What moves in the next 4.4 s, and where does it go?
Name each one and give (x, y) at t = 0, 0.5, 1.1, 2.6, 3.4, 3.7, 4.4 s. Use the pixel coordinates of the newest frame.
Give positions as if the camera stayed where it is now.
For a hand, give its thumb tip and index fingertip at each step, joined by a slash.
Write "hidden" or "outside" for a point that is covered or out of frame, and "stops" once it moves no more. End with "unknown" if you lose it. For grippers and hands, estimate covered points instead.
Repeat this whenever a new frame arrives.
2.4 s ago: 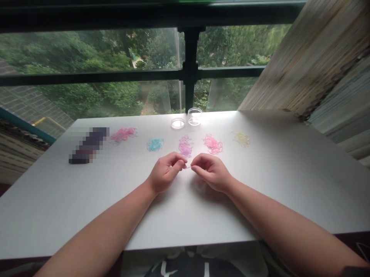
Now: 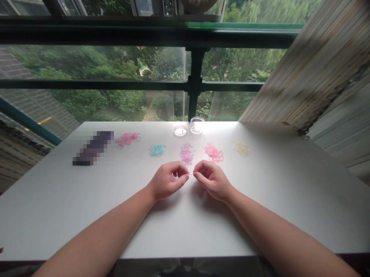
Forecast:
small purple rubber band: (191, 174) (191, 175) (190, 175) (190, 165) hidden hidden hidden
left hand: (188, 177)/(188, 178) (188, 177)/(187, 179) (187, 176)/(186, 179) (177, 162)/(178, 162) (176, 162)/(176, 162) (177, 164)/(177, 165) (198, 145)/(199, 145)
right hand: (194, 175)/(196, 176) (193, 176)/(196, 177) (194, 177)/(195, 178) (194, 165)/(191, 166) (199, 170)/(199, 171) (199, 169)/(202, 173) (197, 170)/(200, 174)

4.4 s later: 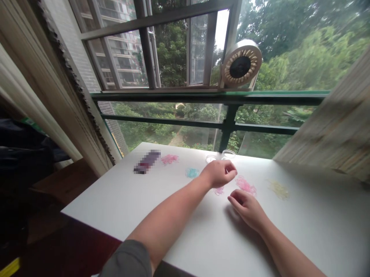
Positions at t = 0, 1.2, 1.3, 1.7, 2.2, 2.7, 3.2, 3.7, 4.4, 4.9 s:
left hand: (233, 173)/(233, 174) (166, 164)/(166, 164) (166, 164)/(166, 164) (166, 164)/(166, 163) (168, 164)/(167, 164) (170, 166)/(167, 164) (170, 165)/(171, 164) (171, 165)/(172, 164) (215, 194)/(217, 196) (215, 194)/(215, 196)
right hand: (229, 197)/(232, 203) (229, 199)/(232, 205) (229, 199)/(233, 205) (229, 199)/(233, 205) (229, 200)/(233, 206) (229, 201)/(233, 207) (228, 201)/(232, 208) (228, 200)/(232, 206) (218, 197)/(220, 200) (219, 197)/(220, 200)

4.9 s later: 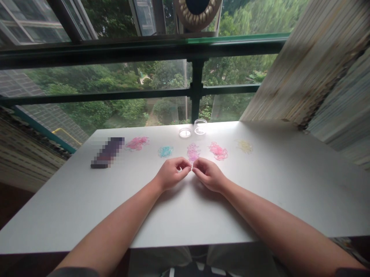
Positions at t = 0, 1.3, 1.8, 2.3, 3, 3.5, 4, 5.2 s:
left hand: (190, 168)/(191, 170) (135, 153)/(135, 150) (134, 151)/(134, 150) (192, 173)/(193, 171) (182, 165)/(183, 166) (164, 155)/(165, 155) (161, 157)/(165, 154) (158, 162)/(162, 162)
right hand: (194, 170)/(195, 172) (201, 174)/(200, 175) (200, 172)/(197, 173) (197, 170)/(193, 170) (197, 170)/(195, 169) (199, 171)/(198, 171) (201, 167)/(201, 168) (202, 167)/(202, 170)

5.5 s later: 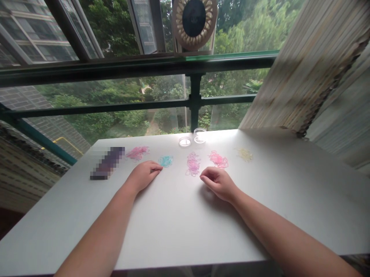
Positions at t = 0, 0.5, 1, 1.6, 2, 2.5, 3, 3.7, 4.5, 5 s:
left hand: (161, 171)/(164, 170) (162, 167)/(162, 166) (139, 161)/(142, 159) (136, 166)/(136, 166) (138, 165)/(139, 166) (186, 171)/(185, 171) (200, 176)/(197, 176) (198, 183)/(197, 179) (195, 183)/(196, 184) (195, 181)/(195, 181)

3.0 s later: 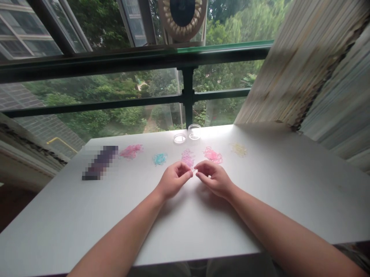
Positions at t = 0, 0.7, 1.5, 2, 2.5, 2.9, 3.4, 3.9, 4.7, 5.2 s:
left hand: (194, 173)/(190, 173) (191, 180)/(191, 176) (188, 180)/(189, 182) (188, 178)/(189, 178) (189, 178)/(190, 174) (187, 176)/(188, 175) (182, 174)/(182, 175) (181, 172)/(179, 172) (166, 164)/(165, 164) (168, 166)/(166, 165)
right hand: (197, 174)/(196, 171) (198, 178)/(198, 178) (198, 179)/(197, 180) (198, 176)/(198, 177) (198, 176)/(196, 177) (204, 171)/(202, 171) (247, 153)/(244, 154) (246, 154)/(242, 155) (249, 157)/(244, 156) (257, 155)/(250, 153)

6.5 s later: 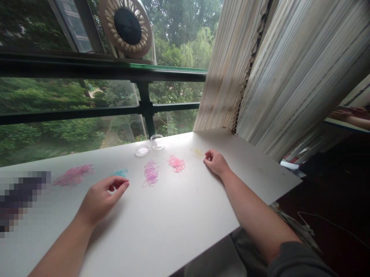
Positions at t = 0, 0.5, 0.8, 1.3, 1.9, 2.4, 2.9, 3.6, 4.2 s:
left hand: (129, 185)/(127, 184) (127, 184)/(125, 183) (74, 179)/(78, 176) (78, 190)/(77, 190) (76, 188)/(77, 190) (94, 187)/(95, 189) (150, 197)/(150, 199) (152, 196)/(153, 195) (155, 191)/(155, 186)
right hand: (206, 160)/(206, 157) (212, 152)/(213, 151) (206, 158)/(208, 159) (160, 204)/(166, 205) (158, 198)/(166, 201) (159, 197)/(162, 200) (156, 194)/(157, 193) (160, 195)/(160, 195) (160, 189)/(161, 190)

